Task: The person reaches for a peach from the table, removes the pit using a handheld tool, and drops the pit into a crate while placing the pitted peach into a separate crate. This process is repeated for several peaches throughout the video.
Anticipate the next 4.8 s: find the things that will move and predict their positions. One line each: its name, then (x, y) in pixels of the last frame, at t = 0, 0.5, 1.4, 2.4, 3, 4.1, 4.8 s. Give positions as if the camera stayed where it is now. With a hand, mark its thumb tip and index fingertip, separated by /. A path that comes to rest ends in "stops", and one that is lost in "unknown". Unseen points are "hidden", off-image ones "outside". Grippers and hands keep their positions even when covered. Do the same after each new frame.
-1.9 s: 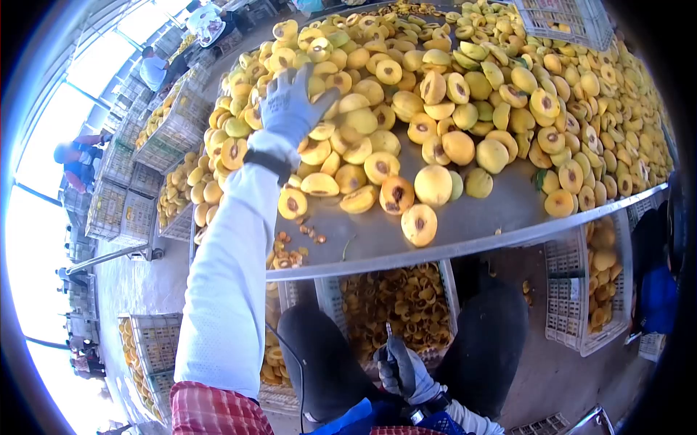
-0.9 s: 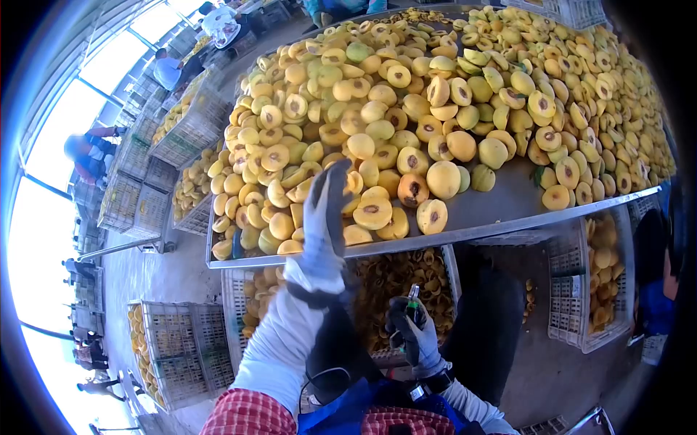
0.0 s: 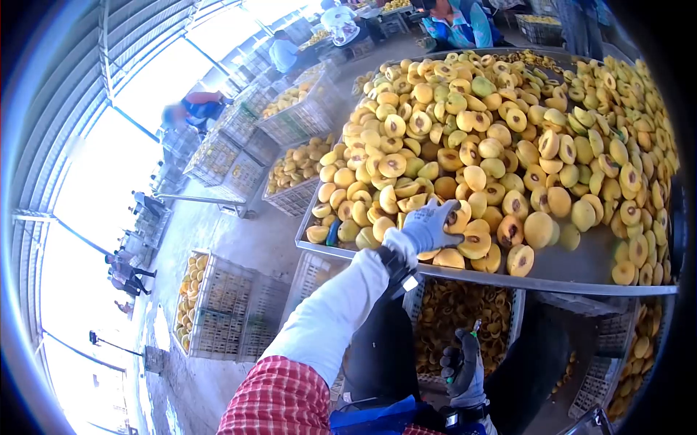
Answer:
metal loop pitting tool with green collar: (474, 334) (489, 341) (442, 377) (442, 378) (459, 342) (444, 368) (480, 331)
yellow peach half: (455, 215) (462, 343) (434, 362) (347, 310) hidden hidden hidden
yellow peach half: (389, 253) (389, 253) (389, 253) (389, 253) (413, 279) (359, 319) hidden
yellow peach half: (449, 259) (449, 259) (449, 259) (449, 259) (449, 259) (449, 259) (456, 331)
left hand: (461, 242)/(455, 202) (452, 361)/(464, 329) (427, 351)/(433, 344) (350, 309)/(340, 297) (416, 274)/(415, 268) (372, 322)/(356, 309) (445, 349)/(461, 328)
right hand: (471, 337)/(462, 334) (475, 346)/(466, 337) (434, 388)/(442, 377) (452, 380)/(430, 397) (459, 347)/(445, 350) (454, 367)/(434, 384) (476, 335)/(459, 336)

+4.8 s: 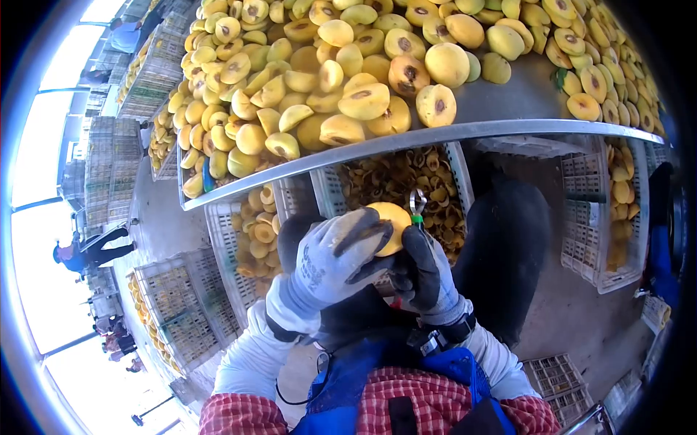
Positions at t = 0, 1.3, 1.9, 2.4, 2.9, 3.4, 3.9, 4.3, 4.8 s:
metal loop pitting tool with green collar: (417, 219) (388, 289) (385, 306) (375, 322) (384, 303) (407, 255) (387, 254) (385, 279) (383, 289)
yellow peach half: (386, 227) (373, 266) (392, 269) (377, 294) (266, 256) hidden hidden hidden hidden
yellow peach half: (282, 145) (282, 145) (282, 145) (282, 145) (282, 145) (286, 147) (360, 229) (362, 257) (364, 270)
left hand: (378, 262)/(382, 229) (359, 264)/(373, 254) (373, 268)/(385, 261) (365, 289)/(400, 284) (257, 266)/(243, 254) (292, 155)/(275, 131) (359, 232)/(346, 210) (354, 262)/(357, 239) (374, 271)/(371, 246)
right hand: (413, 227)/(391, 235) (388, 300)/(383, 276) (399, 303)/(375, 339) (388, 311)/(374, 347) (401, 294)/(380, 329) (417, 253)/(397, 281) (383, 274)/(388, 259) (374, 290)/(365, 278) (384, 294)/(365, 323)

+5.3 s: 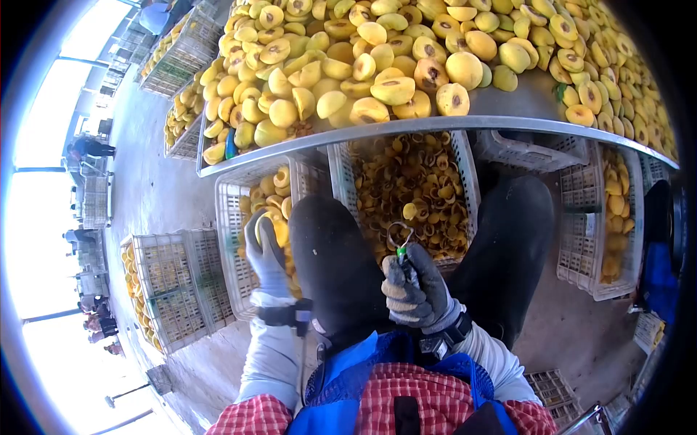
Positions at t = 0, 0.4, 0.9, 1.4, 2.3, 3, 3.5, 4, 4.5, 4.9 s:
metal loop pitting tool with green collar: (401, 250) (413, 221) (399, 216) (395, 242) (392, 233) (408, 206) (405, 189) (393, 228) (397, 250) (398, 245)
yellow peach half: (331, 104) (334, 98) (390, 190) (377, 220) hidden hidden hidden hidden hidden hidden
yellow peach half: (283, 113) (283, 113) (283, 113) (283, 113) (283, 113) (286, 113) (371, 186) (374, 213) (386, 237) (382, 228)
left hand: (267, 223)/(263, 214) (341, 108)/(333, 79) (377, 178)/(387, 173) (364, 213)/(374, 201) (266, 174)/(249, 164) (299, 126)/(279, 97) (366, 197)/(370, 169) (355, 195)/(372, 188) (384, 235)/(388, 212) (374, 219)/(381, 207)
right hand: (413, 244)/(401, 277) (424, 219)/(404, 247) (397, 232)/(400, 206) (390, 253)/(382, 235) (406, 231)/(388, 258) (418, 207)/(397, 230) (390, 205)/(401, 173) (390, 240)/(396, 233) (393, 260)/(390, 247) (392, 260)/(389, 241)

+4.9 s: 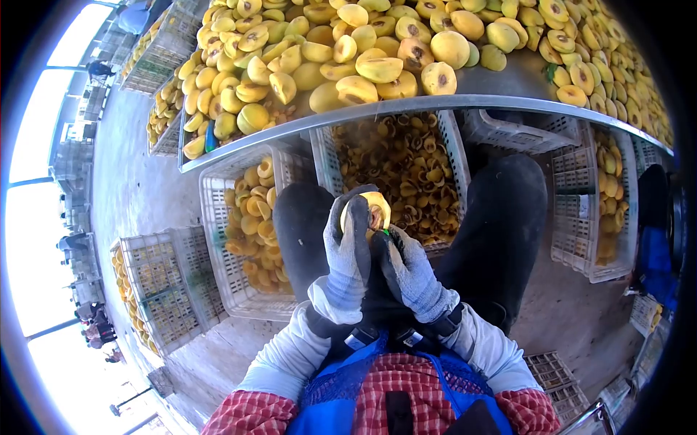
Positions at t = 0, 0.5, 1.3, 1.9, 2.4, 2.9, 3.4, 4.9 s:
metal loop pitting tool with green collar: (386, 232) (383, 242) (378, 261) (386, 214) (417, 167) (380, 219) (386, 233) (374, 258)
yellow peach half: (368, 214) (402, 221) (361, 228) hidden hidden hidden hidden hidden
yellow peach half: (282, 87) (282, 87) (282, 87) (281, 82) (382, 176) (359, 199) (369, 210) (364, 216)
left hand: (358, 205)/(365, 191) (393, 209)/(395, 201) (336, 208)/(368, 213) (296, 89)/(267, 81) (369, 196)/(381, 138) (351, 196)/(355, 190) (360, 205)/(364, 197) (344, 200)/(373, 196)
right hand: (381, 248)/(377, 227) (397, 243)/(375, 259) (393, 246)/(379, 293) (396, 208)/(379, 242) (405, 178)/(392, 185) (377, 235)/(383, 222) (386, 248)/(378, 228) (389, 246)/(375, 290)

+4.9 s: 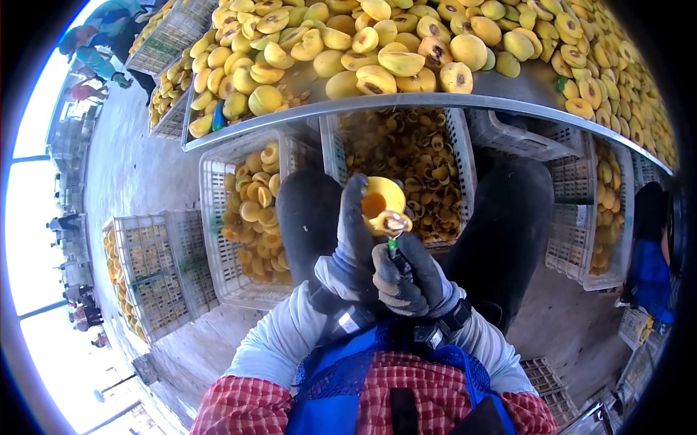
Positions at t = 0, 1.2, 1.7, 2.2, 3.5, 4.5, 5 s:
metal loop pitting tool with green collar: (392, 244) (417, 147) (395, 202) (408, 213) (394, 242) (426, 173) (425, 180)
yellow peach half: (401, 62) (393, 125) (383, 170) (393, 185) (388, 206) hidden hidden
yellow peach half: (344, 86) (344, 86) (344, 86) (344, 86) (344, 86) (342, 74) (408, 154)
left hand: (363, 183)/(390, 183) (403, 125)/(388, 111) (380, 149)/(383, 145) (399, 173)/(391, 152) (360, 180)/(389, 177) (358, 86)/(340, 67) (402, 137)/(401, 128)
right hand: (408, 232)/(391, 276) (423, 159)/(409, 169) (391, 212)/(391, 194) (404, 227)/(394, 214) (412, 229)/(387, 271) (437, 173)/(414, 201) (417, 199)/(418, 175)

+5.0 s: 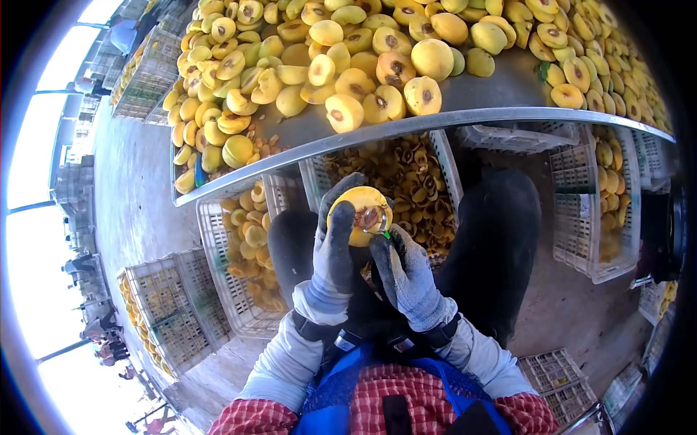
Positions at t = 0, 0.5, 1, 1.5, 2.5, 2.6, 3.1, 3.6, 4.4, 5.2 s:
metal loop pitting tool with green collar: (386, 234) (385, 235) (373, 271) (372, 272) (398, 217) (410, 207) (399, 215) (373, 265) (378, 276) (375, 287)
yellow peach half: (360, 214) (349, 240) (344, 257) (361, 259) hidden hidden hidden hidden hidden hidden
yellow peach half: (344, 112) (344, 112) (344, 112) (344, 112) (356, 105) (352, 108) (362, 235) (350, 243) (370, 250) (263, 254)
left hand: (344, 207)/(354, 181) (362, 240)/(346, 212) (335, 252)/(337, 222) (359, 247)/(367, 223) (363, 110)/(343, 100) (357, 106)/(341, 95) (369, 221)/(370, 199) (337, 238)/(336, 222) (373, 250)/(363, 221) (250, 251)/(247, 239)
right hand: (377, 255)/(378, 229) (373, 253)/(384, 231) (368, 288)/(373, 274) (378, 285)/(354, 298) (408, 220)/(385, 248) (412, 212)/(391, 232) (382, 242)/(384, 215) (369, 282)/(372, 261) (390, 277)/(367, 312) (391, 276)/(370, 314)

